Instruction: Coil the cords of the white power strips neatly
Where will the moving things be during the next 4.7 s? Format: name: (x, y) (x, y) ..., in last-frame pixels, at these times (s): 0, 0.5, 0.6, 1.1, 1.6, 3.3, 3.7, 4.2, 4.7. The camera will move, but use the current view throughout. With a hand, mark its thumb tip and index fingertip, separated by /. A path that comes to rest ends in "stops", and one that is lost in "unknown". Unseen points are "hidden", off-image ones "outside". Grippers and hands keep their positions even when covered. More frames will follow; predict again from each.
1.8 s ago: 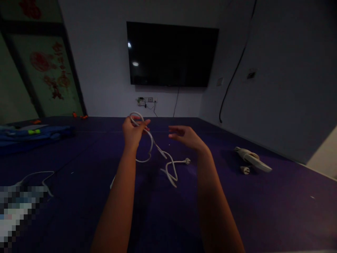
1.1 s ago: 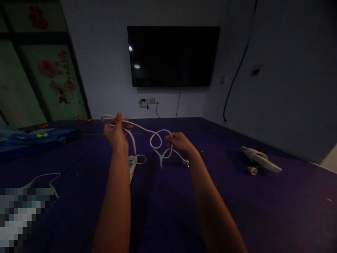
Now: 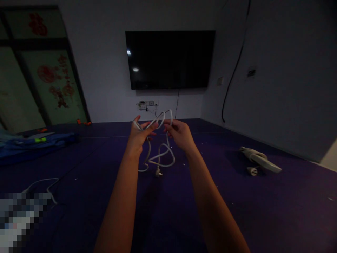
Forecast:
white power strip with blue sockets and cord: (150, 148) (150, 148) (147, 148) (144, 148) (150, 151) (151, 156) (126, 179) stops
left hand: (158, 123)/(140, 115) (147, 116)/(145, 117) (139, 114)/(142, 117) (136, 112)/(142, 119) (156, 119)/(153, 122) (158, 124)/(152, 134) (173, 128)/(181, 144) (173, 127)/(185, 145) (166, 122)/(172, 129)
right hand: (164, 125)/(161, 124) (169, 124)/(165, 123) (173, 124)/(169, 124) (172, 136)/(170, 138) (158, 135)/(155, 122) (225, 121)/(216, 124) (212, 119)/(209, 120) (197, 110)/(192, 115) (170, 121)/(173, 134)

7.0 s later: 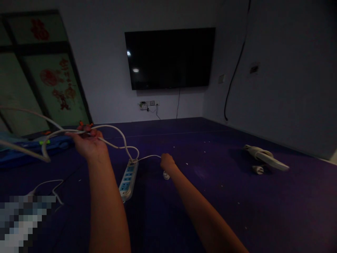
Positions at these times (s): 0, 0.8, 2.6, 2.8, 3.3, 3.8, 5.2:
white power strip with blue sockets and cord: (128, 179) (129, 178) (156, 181) (152, 184) (158, 187) (162, 186) (183, 182)
left hand: (59, 137)/(80, 130) (77, 122)/(96, 123) (39, 129)/(66, 126) (27, 132)/(61, 135) (20, 137)/(58, 137) (43, 129)/(62, 124) (60, 128)/(84, 125)
right hand: (162, 164)/(160, 160) (131, 173)/(139, 152) (142, 155)/(136, 154) (136, 166)/(128, 166) (139, 180)/(128, 176) (144, 165)/(143, 164) (179, 149)/(183, 153)

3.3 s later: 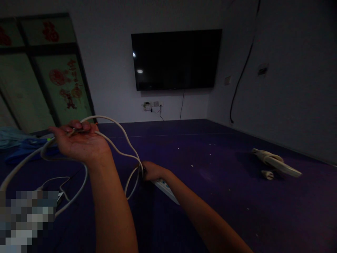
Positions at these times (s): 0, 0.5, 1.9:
white power strip with blue sockets and cord: (165, 188) (168, 188) (190, 185)
left hand: (35, 133)/(70, 135) (56, 126)/(75, 121) (71, 126)/(94, 123)
right hand: (144, 181)/(133, 175) (149, 165)/(148, 164) (184, 151)/(188, 155)

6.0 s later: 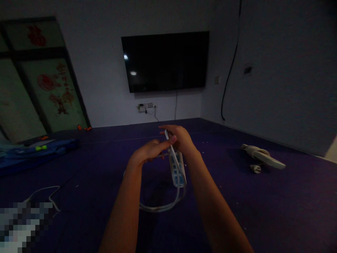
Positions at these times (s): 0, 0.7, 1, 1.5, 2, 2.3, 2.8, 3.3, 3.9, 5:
white power strip with blue sockets and cord: (177, 169) (172, 170) (169, 167) (167, 164) (166, 163) (160, 160) (146, 165) (137, 164) (129, 163) (136, 155)
left hand: (174, 140)/(169, 153) (173, 150)/(170, 152) (167, 140)/(168, 143) (159, 137)/(160, 139) (161, 135)/(162, 135) (156, 126)/(156, 130) (130, 125)/(133, 125) (122, 128)/(123, 129) (137, 136)/(139, 130) (146, 138)/(146, 132)
right hand: (165, 135)/(158, 129) (163, 138)/(159, 134) (158, 142)/(157, 132) (161, 133)/(159, 132) (179, 119)/(177, 116) (176, 118)/(176, 114) (153, 156)/(150, 151) (161, 149)/(160, 149) (174, 133)/(175, 129) (161, 136)/(164, 121)

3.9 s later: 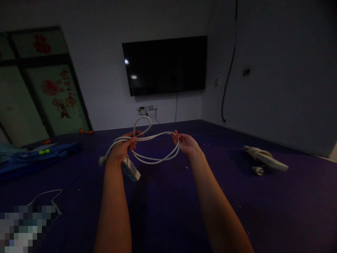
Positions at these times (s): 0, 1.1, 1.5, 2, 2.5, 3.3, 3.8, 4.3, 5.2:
white power strip with blue sockets and cord: (130, 166) (136, 158) (136, 154) (143, 138) (143, 137) (145, 141) (151, 142) (146, 146) (139, 173)
left hand: (137, 139)/(139, 133) (146, 141)/(146, 135) (130, 128)/(134, 128) (120, 130)/(125, 134) (127, 131)/(132, 134) (121, 137)/(123, 140) (126, 143)/(126, 145) (127, 149)/(125, 151) (136, 175)/(124, 157)
right hand: (174, 136)/(175, 132) (161, 138)/(164, 124) (171, 148)/(171, 130) (199, 125)/(204, 123) (208, 121)/(210, 119) (196, 116)/(197, 115) (189, 117)/(189, 116) (180, 119)/(178, 118) (148, 134)/(146, 132)

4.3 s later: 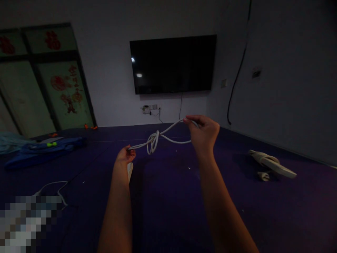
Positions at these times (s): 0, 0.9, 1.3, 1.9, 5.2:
white power strip with blue sockets and cord: (150, 144) (144, 171) (135, 172) (122, 183) hidden
left hand: (131, 146)/(129, 148) (140, 173)/(129, 154) (139, 163)/(136, 154) (123, 171)/(123, 173) unknown
right hand: (186, 119)/(185, 117) (154, 133)/(151, 130) (136, 141)/(132, 136) (142, 147)/(140, 148) (158, 137)/(156, 140)

